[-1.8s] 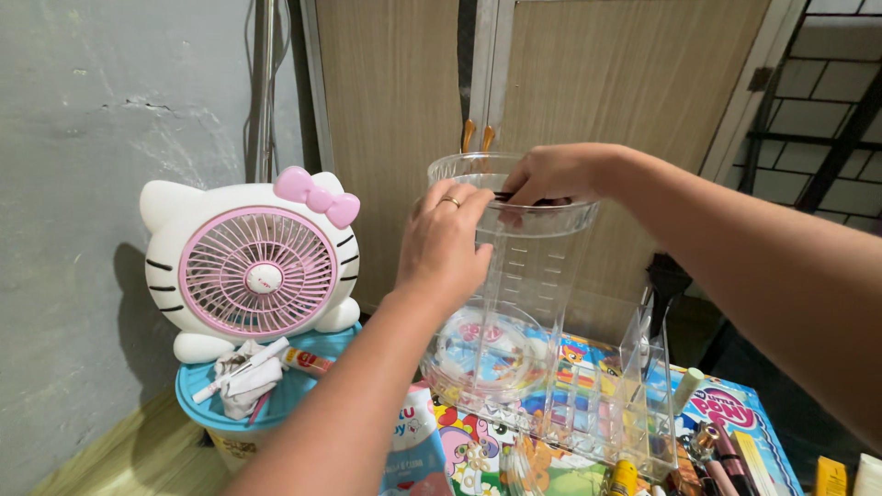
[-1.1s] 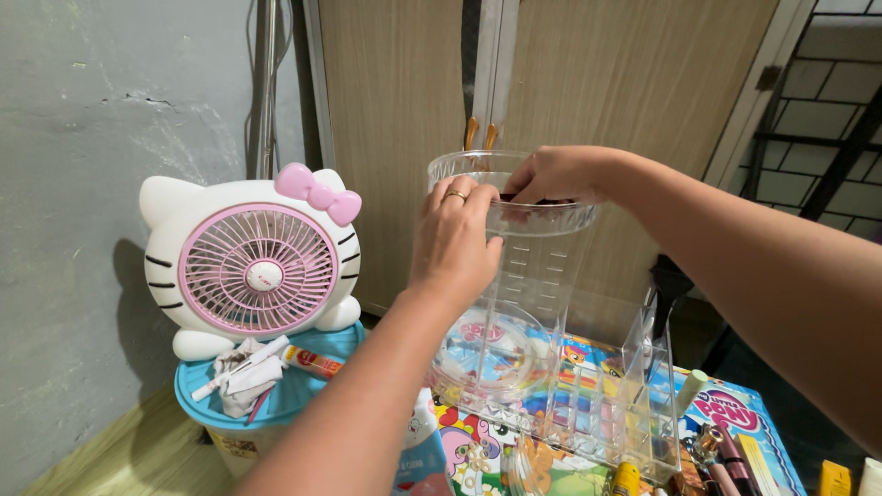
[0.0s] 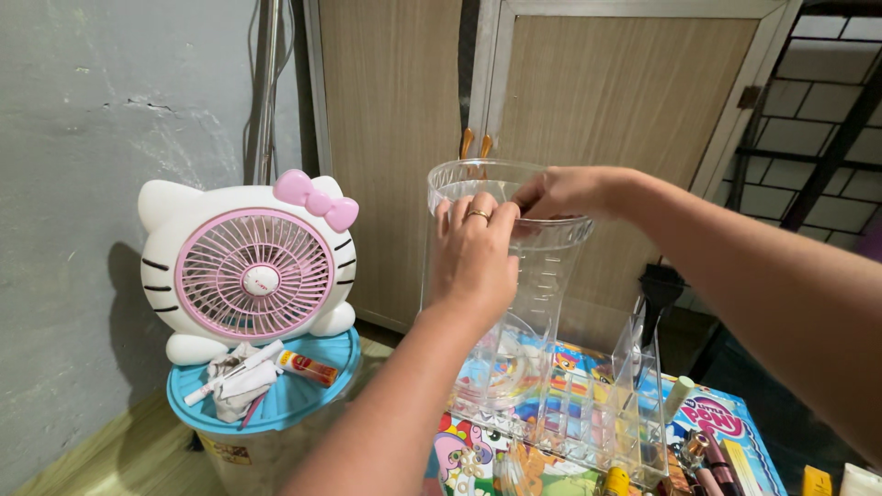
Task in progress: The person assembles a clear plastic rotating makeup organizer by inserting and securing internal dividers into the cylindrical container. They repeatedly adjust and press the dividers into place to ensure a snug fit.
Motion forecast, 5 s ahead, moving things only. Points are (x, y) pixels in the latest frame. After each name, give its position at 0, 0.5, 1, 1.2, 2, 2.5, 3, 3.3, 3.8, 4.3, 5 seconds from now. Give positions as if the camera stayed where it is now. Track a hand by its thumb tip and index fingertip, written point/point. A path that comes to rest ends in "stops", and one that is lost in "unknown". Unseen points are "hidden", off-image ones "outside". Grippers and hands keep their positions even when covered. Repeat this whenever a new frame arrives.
clear rotating makeup organizer: (504, 295) (516, 297) (522, 301) (522, 301) (522, 301) (522, 301) (522, 301) (522, 301) (522, 301) (511, 295) (506, 286)
black tweezers: (526, 211) (556, 183) (645, 240) (671, 312) (674, 433) (669, 444) (640, 365) (657, 326) (696, 290) (573, 163) (522, 195)
tiny rubber ring: hidden hidden hidden hidden hidden hidden (593, 340) (610, 313) (644, 266) hidden hidden
left hand: (513, 260)/(514, 212) (511, 264)/(518, 205) (600, 304)/(584, 240) (587, 353)/(577, 295) (473, 449)/(485, 448) (486, 439)/(487, 438) (590, 341)/(587, 341) (582, 293)/(581, 299) (484, 250)/(494, 201) (491, 264)/(506, 205) (518, 266)/(505, 209)
right hand: (523, 229)/(515, 233) (542, 197)/(546, 187) (639, 247)/(637, 250) (664, 317)/(655, 327) (652, 416)/(641, 425) (653, 434)/(639, 442) (607, 348)/(606, 360) (627, 310)/(622, 310) (657, 266)/(652, 263) (559, 189)/(556, 185) (515, 225)/(517, 228)

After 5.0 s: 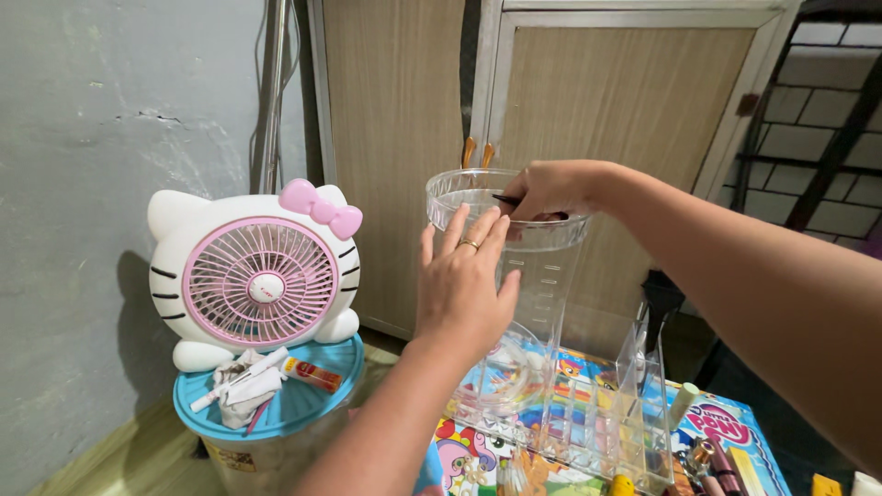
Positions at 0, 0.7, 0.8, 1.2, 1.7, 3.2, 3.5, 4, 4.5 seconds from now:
clear rotating makeup organizer: (502, 296) (501, 297) (501, 297) (502, 298) (499, 294) (517, 304) stops
black tweezers: (518, 204) (513, 207) (512, 207) (508, 208) (513, 206) (714, 291) (708, 293) (686, 321) (679, 369)
left hand: (514, 275)/(501, 218) (515, 271)/(500, 219) (516, 271)/(499, 217) (514, 273)/(498, 218) (519, 283)/(508, 218) (589, 287)/(587, 214) (534, 288)/(517, 212) (539, 303)/(541, 228) (528, 349)/(530, 315)
right hand: (512, 233)/(513, 237) (506, 228)/(507, 233) (506, 231)/(510, 234) (500, 225)/(507, 234) (511, 225)/(516, 228) (701, 290)/(698, 275) (697, 296)/(691, 280) (667, 320)/(662, 309) (663, 375)/(649, 362)

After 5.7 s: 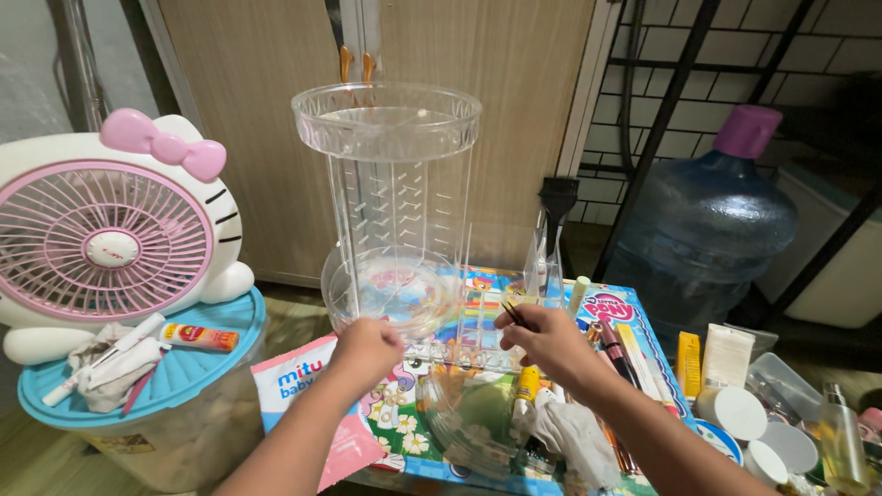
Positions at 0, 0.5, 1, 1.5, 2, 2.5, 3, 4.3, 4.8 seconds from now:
black tweezers: (518, 318) (511, 263) (519, 234) (530, 209) (533, 179) (512, 71) (404, 62) (386, 104) (386, 110)
tiny rubber ring: hidden (471, 267) (477, 248) (490, 219) (491, 188) hidden hidden hidden hidden
left hand: (402, 351)/(401, 350) (469, 276)/(464, 277) (465, 242)/(466, 232) (483, 215)/(478, 223) (471, 185)/(461, 205) (345, 165)/(334, 100) (349, 177)/(352, 108) (352, 180)/(344, 108) (361, 179)/(344, 109)
right hand: (508, 328)/(499, 328) (481, 274)/(476, 274) (490, 247)/(488, 252) (498, 222)/(496, 228) (501, 185)/(496, 194) (478, 96)/(481, 101) (395, 104)/(394, 101) (388, 130)/(385, 138) (379, 129)/(397, 142)

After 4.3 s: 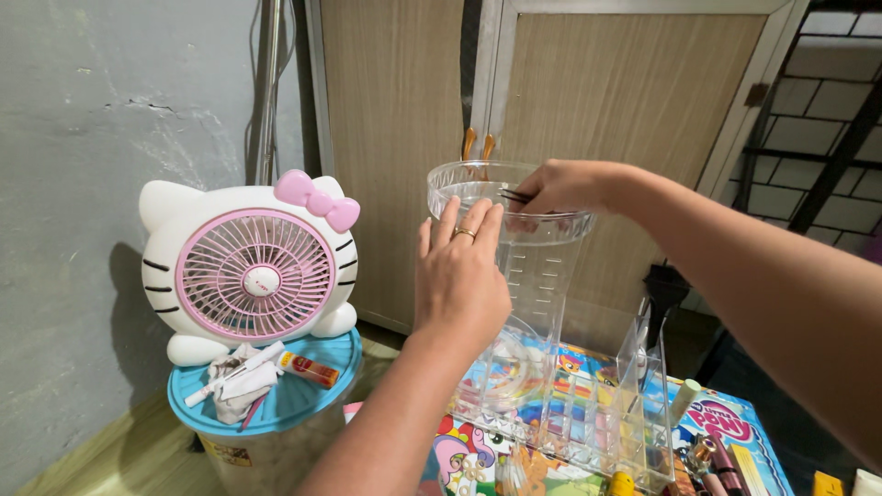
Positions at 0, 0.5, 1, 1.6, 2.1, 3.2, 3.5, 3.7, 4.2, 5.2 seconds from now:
black tweezers: (521, 198) (518, 201) (520, 197) (519, 193) (558, 168) (645, 366) (629, 403) (615, 446) outside (642, 388)
clear plastic shelf divider: hidden hidden hidden hidden hidden hidden hidden hidden outside (532, 345)
left hand: (487, 268)/(492, 206) (496, 268)/(493, 208) (490, 271)/(499, 209) (525, 270)/(499, 209) (539, 272)/(498, 205) (498, 358)/(491, 302) (489, 391)/(488, 360) (512, 416)/(514, 407) (524, 468)/(523, 478) (471, 300)/(472, 292)
right hand: (520, 222)/(513, 226) (509, 218)/(522, 230) (516, 225)/(514, 226) (512, 209)/(513, 204) (558, 174)/(564, 178) (643, 375)/(629, 385) (616, 412)/(607, 416) (600, 459)/(612, 466) outside (622, 393)/(621, 378)

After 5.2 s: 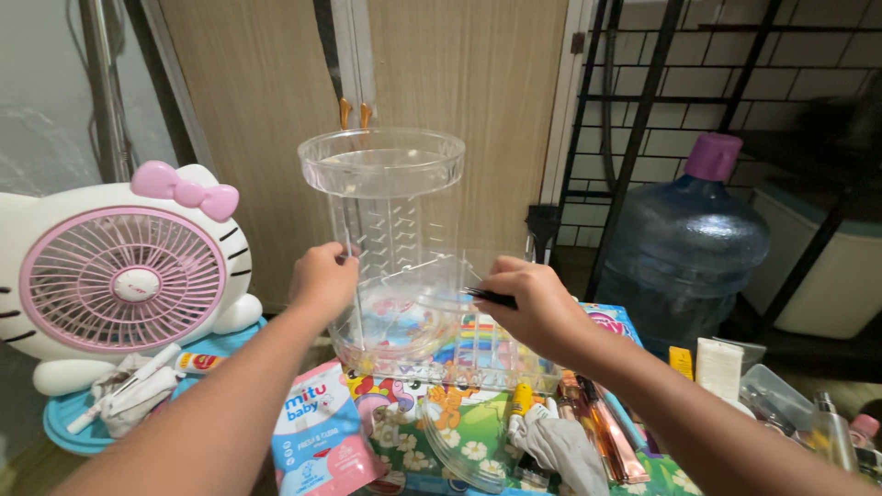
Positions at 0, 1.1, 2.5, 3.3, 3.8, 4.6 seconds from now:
black tweezers: (495, 298) (447, 236) (446, 244) (471, 224) (471, 231) (453, 236)
clear plastic shelf divider: (411, 287) (389, 257) (386, 257) (391, 246) (393, 244) (381, 239)
left hand: (354, 261)/(356, 254) (380, 265)/(345, 227) (381, 267)/(344, 231) (376, 262)/(344, 233) (375, 260)/(343, 233) (352, 257)/(316, 226)
right hand: (479, 305)/(479, 294) (436, 244)/(436, 232) (433, 252)/(433, 241) (438, 245)/(469, 217) (436, 245)/(449, 233) (417, 249)/(447, 246)

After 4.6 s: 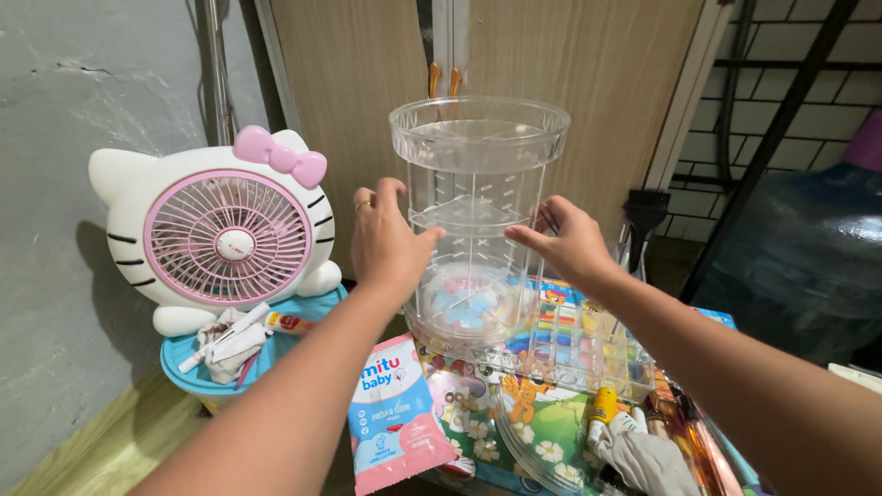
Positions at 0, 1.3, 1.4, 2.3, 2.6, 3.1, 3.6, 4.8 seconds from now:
black tweezers: (549, 220) (543, 227) (544, 226) (554, 220) (553, 221) (546, 226) (560, 314) (561, 344)
clear plastic shelf divider: (469, 219) (460, 221) (460, 219) (466, 221) (465, 219) (457, 214) (436, 216) (440, 215)
left hand: (438, 235)/(403, 201) (434, 224)/(433, 221) (436, 220)/(435, 218) (454, 230)/(446, 221) (451, 223)/(451, 220) (440, 217)/(440, 219) (431, 226)/(430, 233) (508, 316)/(505, 315)
right hand: (507, 232)/(539, 232) (510, 244)/(505, 219) (513, 241)/(508, 220) (523, 231)/(517, 214) (526, 225)/(517, 219) (518, 238)/(513, 223) (542, 323)/(535, 325) (532, 327)/(527, 325)

